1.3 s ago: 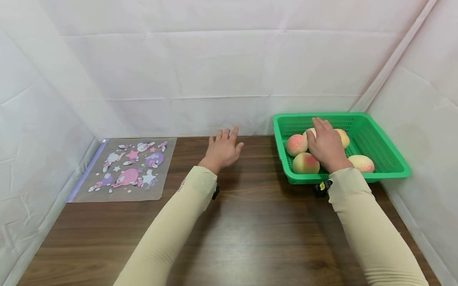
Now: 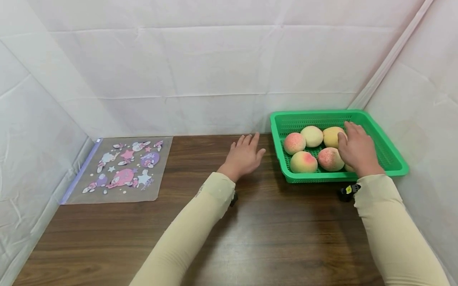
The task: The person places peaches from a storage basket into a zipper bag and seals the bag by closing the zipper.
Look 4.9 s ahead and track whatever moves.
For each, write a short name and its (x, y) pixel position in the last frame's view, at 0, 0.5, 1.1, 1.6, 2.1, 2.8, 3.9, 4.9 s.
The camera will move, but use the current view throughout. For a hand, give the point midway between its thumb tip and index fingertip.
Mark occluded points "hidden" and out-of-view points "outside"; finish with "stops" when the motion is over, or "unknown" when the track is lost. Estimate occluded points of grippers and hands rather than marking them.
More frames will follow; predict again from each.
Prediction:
green plastic basket: (336, 146) (336, 146) (336, 146) (336, 146) (337, 146) (336, 146) (331, 147) (320, 148)
left hand: (256, 141) (261, 143) (268, 145) (272, 147) (276, 148) (279, 150) (274, 150) (263, 150)

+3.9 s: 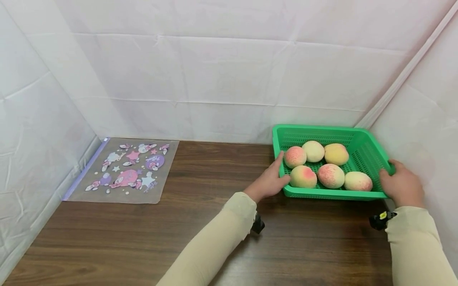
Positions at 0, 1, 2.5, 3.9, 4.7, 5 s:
green plastic basket: (337, 161) (326, 162) (310, 161) (299, 161) (292, 161) (288, 160)
left hand: (279, 161) (268, 160) (252, 160) (241, 159) (235, 160) (231, 160)
right hand: (376, 162) (366, 162) (350, 161) (338, 161) (330, 161) (327, 160)

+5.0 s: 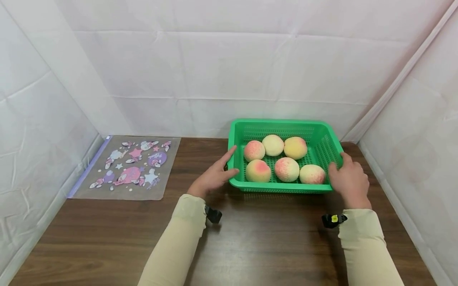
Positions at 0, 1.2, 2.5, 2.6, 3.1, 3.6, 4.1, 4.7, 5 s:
green plastic basket: (290, 156) (277, 156) (269, 154) (269, 155) (268, 155) stops
left hand: (233, 156) (221, 156) (214, 156) (214, 156) (212, 156) (209, 157) stops
right hand: (329, 156) (317, 156) (315, 159) (315, 161) (314, 162) (311, 164) (309, 163) (305, 150) (306, 151)

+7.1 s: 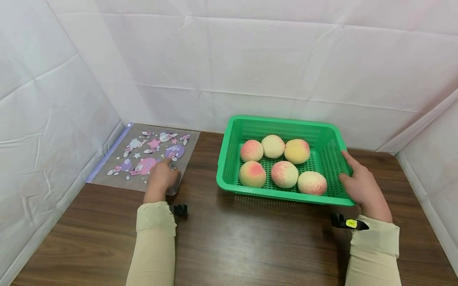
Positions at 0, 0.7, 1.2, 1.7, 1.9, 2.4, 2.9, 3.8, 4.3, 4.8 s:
left hand: (173, 164) (173, 171) (172, 174) (172, 176) (171, 176) (171, 179) (171, 183) (173, 185) (171, 170) (169, 167)

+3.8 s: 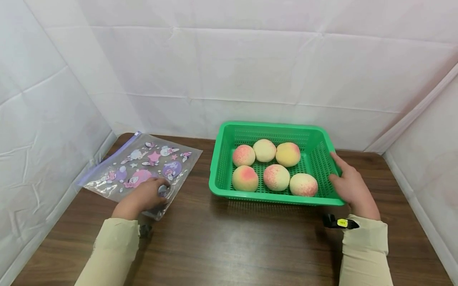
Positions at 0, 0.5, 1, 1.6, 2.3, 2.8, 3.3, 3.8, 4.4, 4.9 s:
left hand: (168, 191) (166, 177) (163, 174) (164, 177) (163, 175) (162, 175) (162, 176) (160, 178) (158, 179) (157, 180)

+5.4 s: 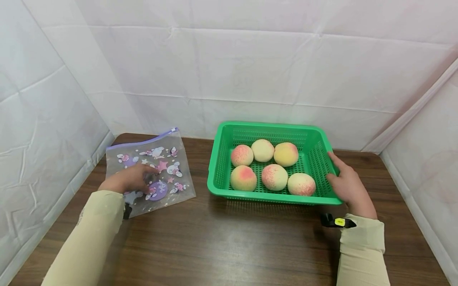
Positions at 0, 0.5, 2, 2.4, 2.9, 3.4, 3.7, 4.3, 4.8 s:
left hand: (156, 181) (160, 168) (158, 168) (159, 170) stops

